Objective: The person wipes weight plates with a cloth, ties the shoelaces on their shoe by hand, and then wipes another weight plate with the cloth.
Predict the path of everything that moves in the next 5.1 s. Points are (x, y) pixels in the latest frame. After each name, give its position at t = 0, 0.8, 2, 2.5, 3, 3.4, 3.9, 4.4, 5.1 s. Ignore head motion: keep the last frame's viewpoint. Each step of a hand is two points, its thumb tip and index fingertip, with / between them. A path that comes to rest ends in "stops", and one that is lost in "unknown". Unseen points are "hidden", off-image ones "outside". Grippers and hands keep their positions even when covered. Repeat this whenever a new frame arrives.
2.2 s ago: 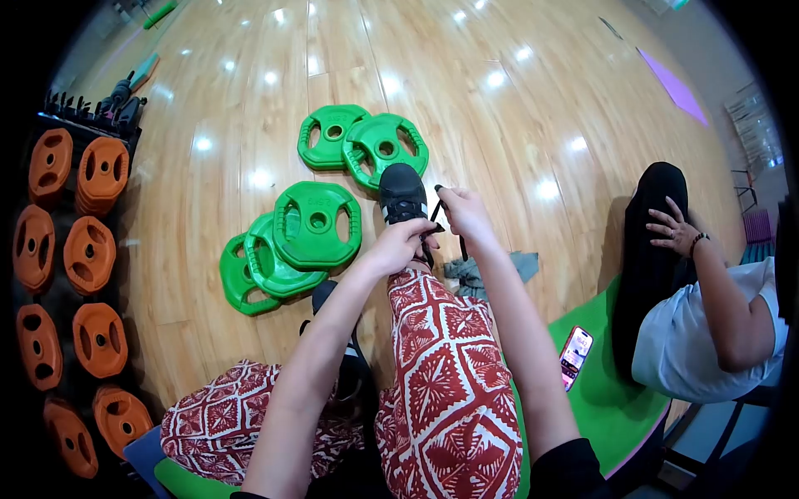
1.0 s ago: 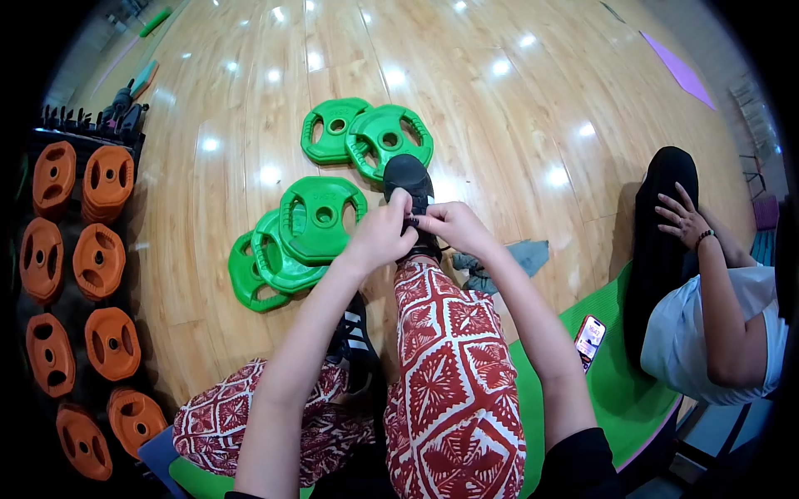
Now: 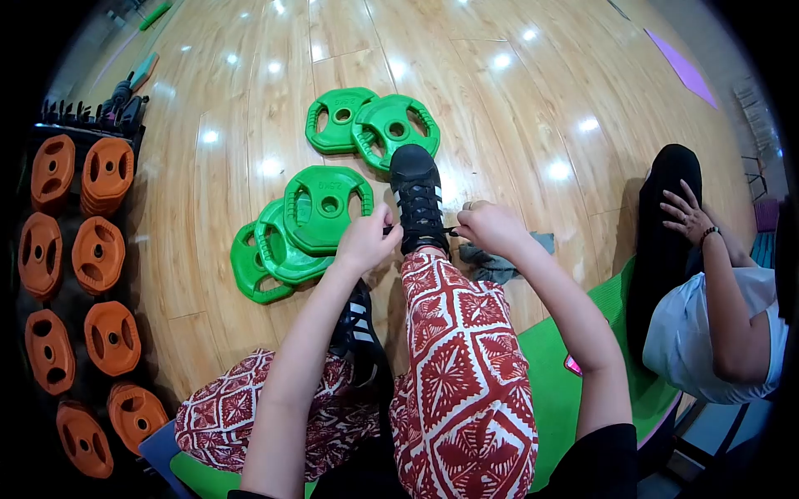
left hand: (399, 226)/(386, 218) (396, 236)/(395, 237) (412, 254)/(408, 253) (402, 235)/(399, 228) (398, 240)/(393, 227) (406, 245)/(394, 235) (400, 241)/(390, 233) (391, 229)/(386, 228) (394, 237)/(393, 238)
right hand: (457, 233)/(468, 223) (452, 198)/(452, 213) (464, 210)/(456, 227) (466, 211)/(458, 227) (469, 212)/(458, 214) (452, 249)/(453, 243) (446, 243)/(455, 229) (445, 219)/(449, 209) (450, 235)/(451, 236)

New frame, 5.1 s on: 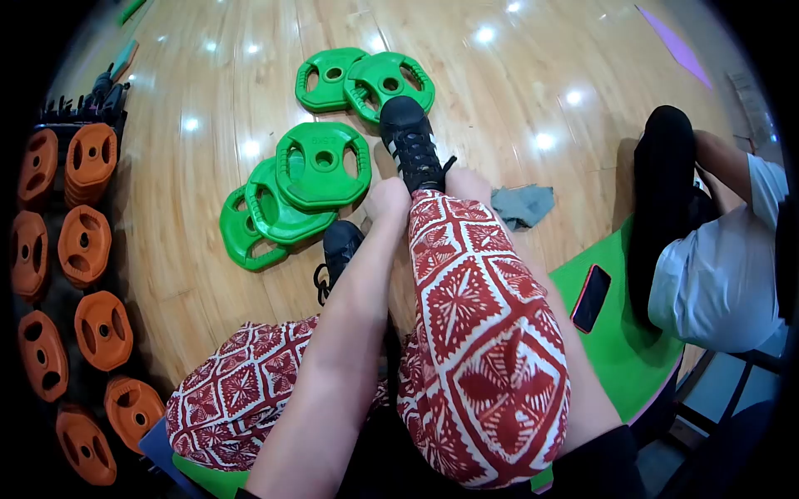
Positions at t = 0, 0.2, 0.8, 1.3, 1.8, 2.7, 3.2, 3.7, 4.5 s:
green weight plate: (390, 86) (390, 86) (390, 86) (390, 86) (390, 86) (404, 73) (450, 94) (456, 89) (450, 87)
gray cloth: (519, 206) (519, 206) (519, 206) (519, 206) (487, 168) (482, 135) (492, 71) (497, 79) (490, 73)
left hand: (394, 189)/(393, 192) (397, 209)/(394, 210) (293, 137)/(296, 128) (346, 14)/(344, 16) (357, 65)/(334, 72) (387, 86)/(361, 75) (455, 112)/(450, 83) (443, 108)/(442, 79) (438, 100)/(437, 82)
right hand: (452, 185)/(453, 187) (454, 204)/(456, 207) (534, 219)/(530, 207) (449, 113)/(455, 100) (496, 168)/(501, 169) (469, 105)/(475, 106) (481, 66)/(495, 74) (491, 68)/(500, 73) (484, 69)/(492, 75)

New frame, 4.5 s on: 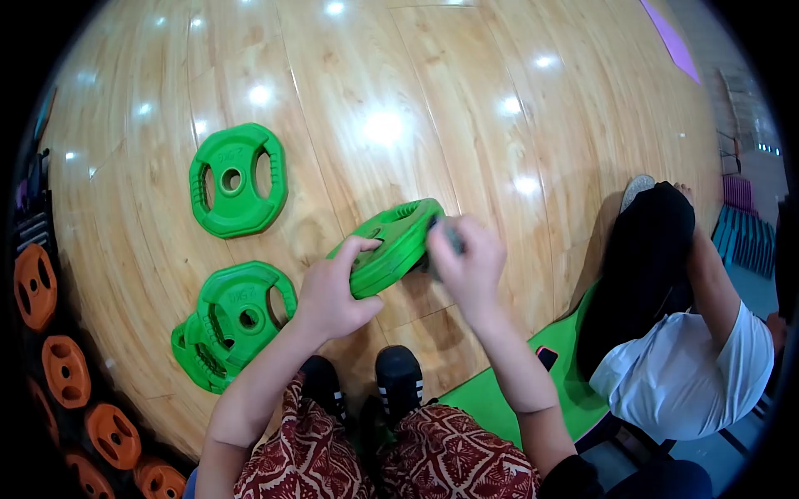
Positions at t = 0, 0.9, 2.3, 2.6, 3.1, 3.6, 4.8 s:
green weight plate: (388, 246) (387, 253) (385, 254) (379, 284) (370, 287) (356, 240) (356, 240)
gray cloth: (447, 240) (434, 273) (472, 244) (471, 255) (461, 262) (434, 263) (373, 306)
left hand: (371, 296)/(370, 246) (390, 302)/(383, 252) (391, 297)/(368, 284) (372, 339)/(362, 322) (338, 330)/(333, 328) (303, 279)/(302, 278) (336, 325)/(327, 328)
right hand: (439, 224)/(450, 237) (413, 261)/(426, 271) (494, 198)/(495, 209) (522, 227)/(519, 243) (510, 237)/(507, 253) (454, 246)/(458, 260) (408, 290)/(405, 293)

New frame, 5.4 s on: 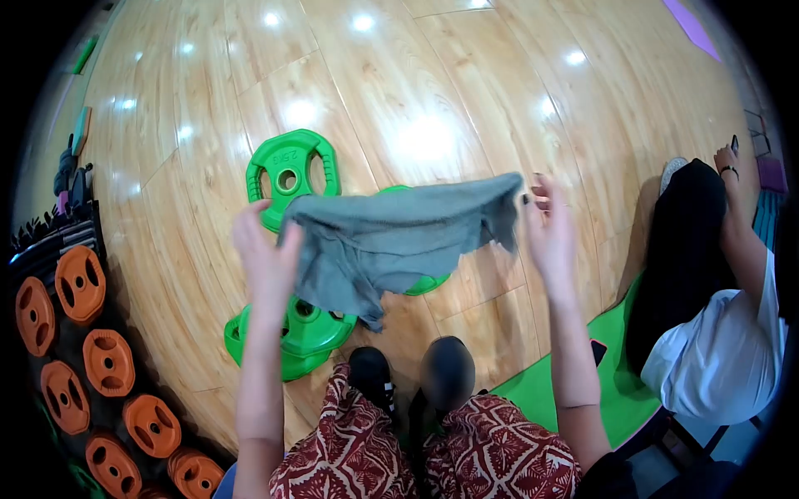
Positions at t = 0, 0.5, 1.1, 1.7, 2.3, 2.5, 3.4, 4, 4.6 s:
gray cloth: (393, 240) (392, 222) (395, 206) (389, 247) (388, 242) (391, 230) (396, 207) (390, 225) (394, 223)
left hand: (294, 225)/(272, 206) (407, 240)/(401, 204) (403, 201)/(398, 163) (413, 318)/(404, 276) (405, 265)/(395, 225) (402, 229)/(392, 189) (402, 149)/(400, 118) (406, 219)/(401, 183) (406, 205)/(397, 170)
right hand: (530, 204)/(539, 185) (412, 234)/(416, 199) (406, 195)/(408, 157) (412, 308)/(418, 271) (414, 251)/(421, 212) (411, 220)/(416, 181) (414, 153)/(421, 120) (418, 210)/(427, 175) (417, 201)/(426, 168)

